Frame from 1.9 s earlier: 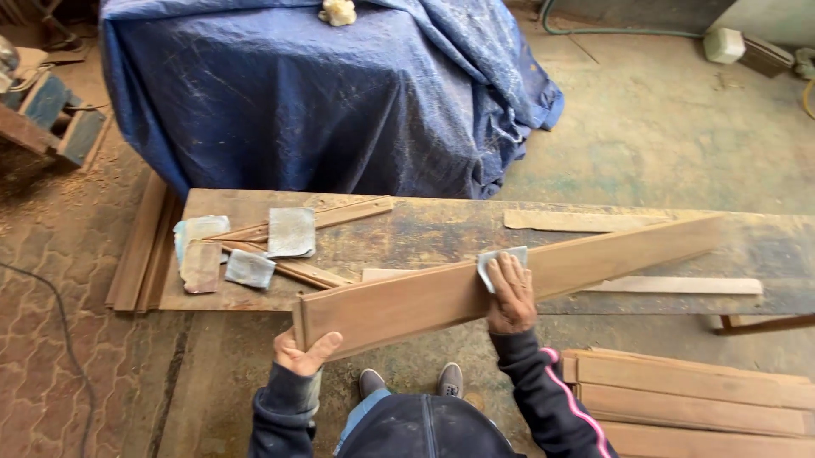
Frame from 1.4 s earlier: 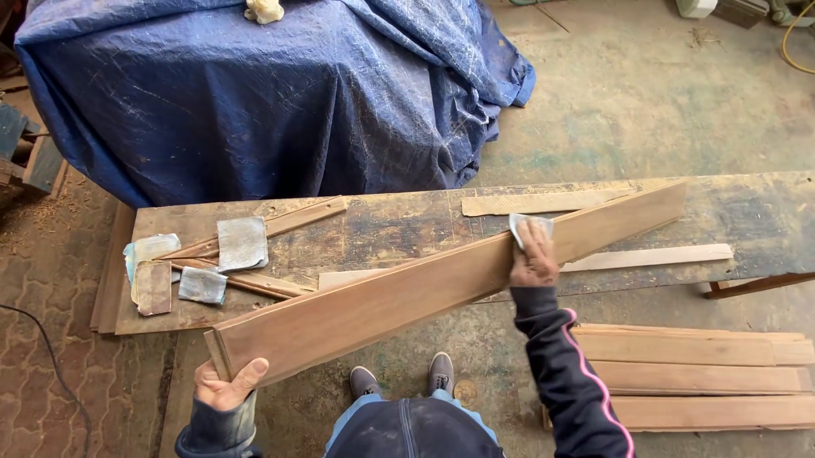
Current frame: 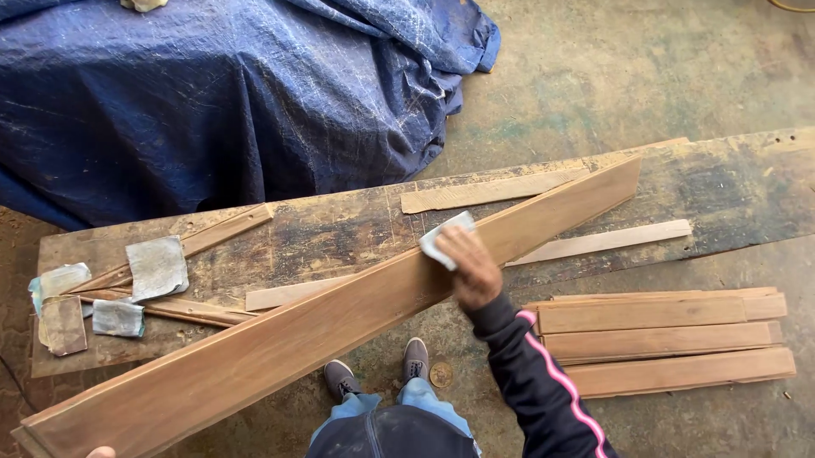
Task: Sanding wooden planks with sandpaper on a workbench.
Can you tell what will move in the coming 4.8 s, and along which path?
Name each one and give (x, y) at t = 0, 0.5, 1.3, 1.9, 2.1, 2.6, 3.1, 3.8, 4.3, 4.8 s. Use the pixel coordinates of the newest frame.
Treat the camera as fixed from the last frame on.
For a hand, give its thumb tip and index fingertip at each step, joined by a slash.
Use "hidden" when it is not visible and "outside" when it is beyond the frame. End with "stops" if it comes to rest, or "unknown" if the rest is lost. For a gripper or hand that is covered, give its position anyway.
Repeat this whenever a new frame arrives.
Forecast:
long wide wooden plank: (375, 299) (370, 304) (374, 307) (349, 316) (345, 315) (346, 313) (342, 319) (338, 318) (345, 318) (334, 326)
folded pale blue sandpaper: (448, 239) (419, 259) (360, 279) (195, 360) (196, 347) (227, 340) (205, 356) (179, 317) (193, 338) (197, 342)
right hand: (472, 258)/(452, 232) (449, 270)/(424, 253) (370, 282)/(358, 274) (213, 366)/(197, 374) (208, 353)/(201, 361) (244, 355)/(243, 366) (217, 362)/(215, 372) (190, 328)/(190, 336) (208, 354)/(203, 363) (204, 349)/(205, 359)

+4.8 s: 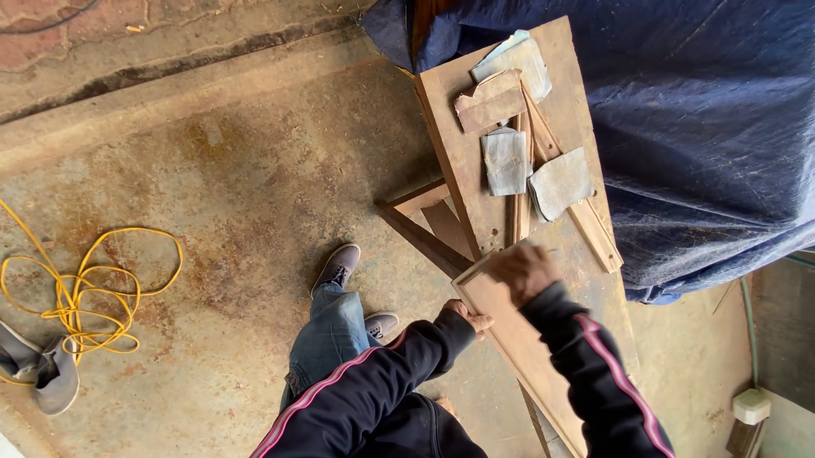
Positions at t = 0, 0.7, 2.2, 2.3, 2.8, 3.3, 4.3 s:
long wide wooden plank: (548, 384) (547, 386) (538, 396) (549, 391) (552, 383) (551, 383) (581, 407)
folded pale blue sandpaper: (512, 257) (496, 258) (492, 263) (518, 254) (580, 240) (497, 265) (570, 315)
left hand: (493, 320)/(491, 319) (491, 320)/(488, 320) (490, 323)/(486, 324) (492, 322)/(487, 324) (490, 320)/(488, 317) (491, 318)/(487, 319) (452, 272)/(460, 281)
right hand: (506, 268)/(489, 265) (481, 285)/(474, 280) (473, 286)/(468, 285) (493, 273)/(484, 272) (561, 251)/(544, 243) (482, 275)/(478, 265) (555, 324)/(557, 308)

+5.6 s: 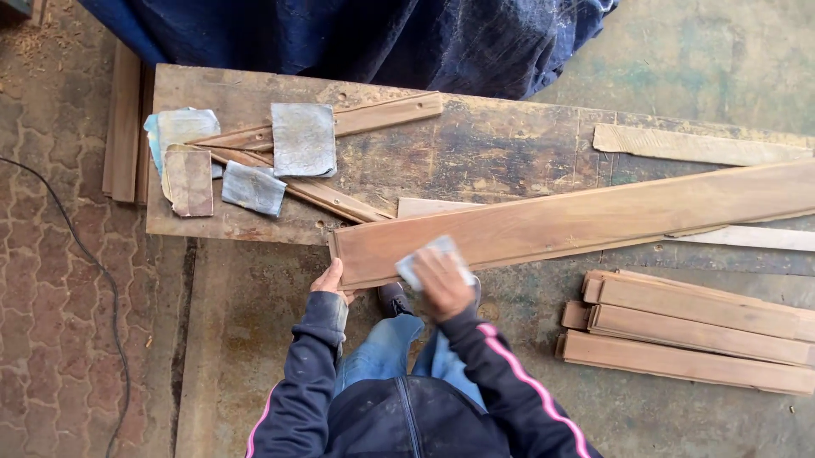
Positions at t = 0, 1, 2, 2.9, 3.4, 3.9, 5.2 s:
long wide wooden plank: (586, 220) (579, 219) (561, 225) (585, 220) (582, 220) (582, 223) (601, 220)
folded pale blue sandpaper: (432, 262) (418, 257) (433, 252) (681, 227) (729, 207) (642, 207) (683, 228)
left hand: (334, 262)/(349, 257) (320, 257)/(341, 253) (288, 267)/(352, 254) (499, 269)/(498, 200) (491, 270)/(491, 199) (491, 273)/(489, 203) (500, 270)/(494, 200)
right hand: (444, 280)/(428, 259) (428, 273)/(421, 248) (422, 280)/(404, 261) (661, 235)/(666, 216) (716, 221)/(722, 199) (644, 226)/(643, 197) (654, 236)/(662, 224)

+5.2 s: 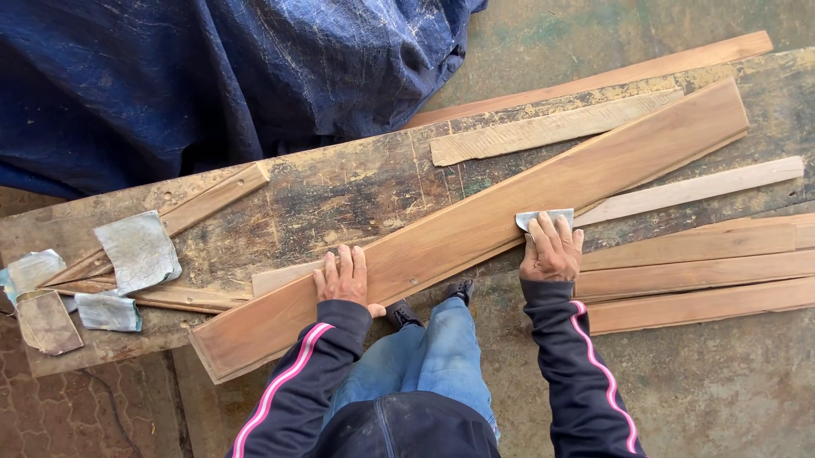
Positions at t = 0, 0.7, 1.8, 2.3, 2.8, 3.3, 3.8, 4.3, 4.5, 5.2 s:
long wide wooden plank: (471, 232) (470, 231) (463, 233) (461, 236) (455, 238) (453, 241) (453, 237) (496, 216) (496, 216) (490, 223)
folded pale blue sandpaper: (545, 223) (421, 267) (362, 279) (382, 277) (416, 281) (402, 291) (473, 244) (699, 163) (599, 195) (750, 127)
left hand: (383, 312)/(353, 246) (377, 311)/(354, 249) (322, 329)/(299, 276) (322, 330)/(300, 277) (330, 342)/(301, 278) (329, 344)/(301, 278) (330, 345)/(297, 277) (451, 289)/(423, 216) (445, 287)/(419, 215) (429, 295)/(404, 222)
right hand: (521, 238)/(524, 224) (417, 281)/(413, 261) (372, 290)/(361, 267) (381, 297)/(372, 275) (407, 299)/(401, 279) (396, 310)/(387, 292) (458, 263)/(456, 243) (655, 161)/(669, 147) (600, 204)/(602, 179) (722, 140)/(730, 125)

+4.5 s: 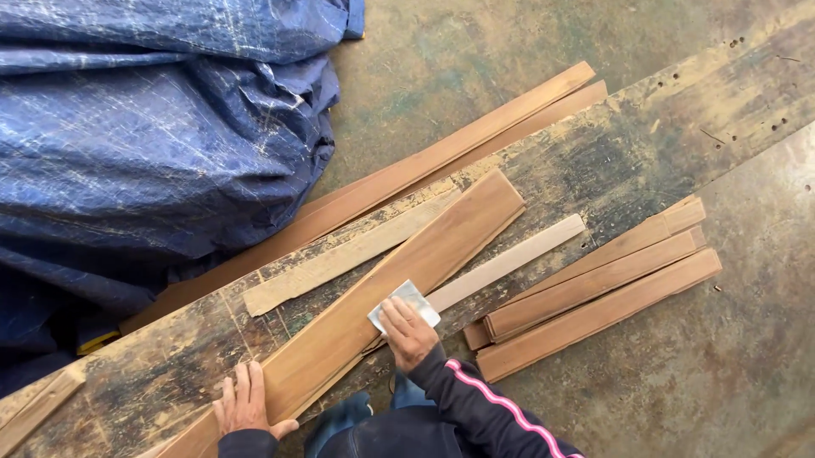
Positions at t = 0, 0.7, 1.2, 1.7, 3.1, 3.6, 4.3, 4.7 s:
long wide wooden plank: (341, 333) (350, 332) (351, 334) (347, 335) (321, 367) (313, 368) (312, 370) (335, 352)
folded pale blue sandpaper: (404, 309) (515, 214) (513, 218) (467, 217) (411, 270) (483, 217) (353, 314) (472, 239)
right hand: (409, 315)/(401, 295) (499, 228)/(500, 215) (495, 236)/(493, 221) (456, 232)/(450, 216) (404, 291)/(393, 272) (449, 235)/(448, 223) (356, 335)/(341, 317) (456, 249)/(455, 233)

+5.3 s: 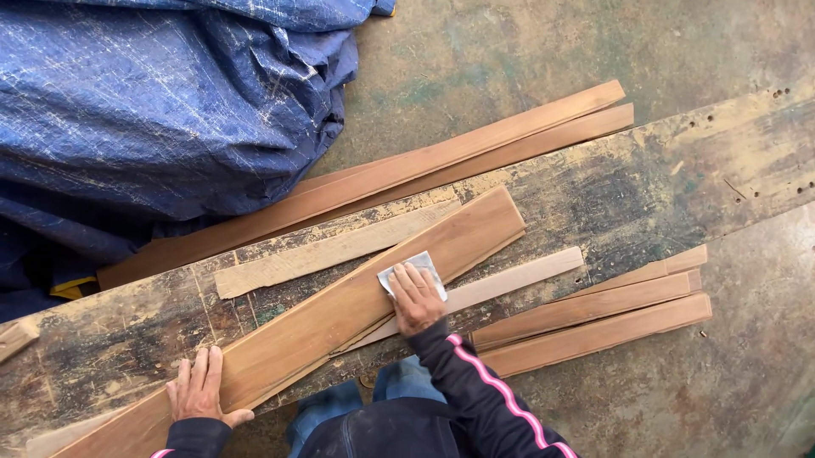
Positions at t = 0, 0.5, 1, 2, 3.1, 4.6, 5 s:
long wide wooden plank: (312, 331) (315, 331) (317, 326) (314, 331) (269, 368) (226, 381) (217, 383)
folded pale blue sandpaper: (411, 277) (497, 221) (516, 217) (397, 287) (308, 328) (293, 307) (274, 314)
left hand: (250, 419)/(215, 348) (249, 420)/(214, 347) (249, 419)/(214, 348) (246, 422)/(214, 349) (262, 417)/(221, 353) (278, 380)/(198, 399) (275, 378)/(195, 398)
right hand: (409, 287)/(404, 268) (484, 222)/(488, 213) (490, 224)/(496, 213) (406, 293)/(391, 276) (315, 345)/(301, 327) (317, 308)/(289, 317) (295, 321)/(269, 327)

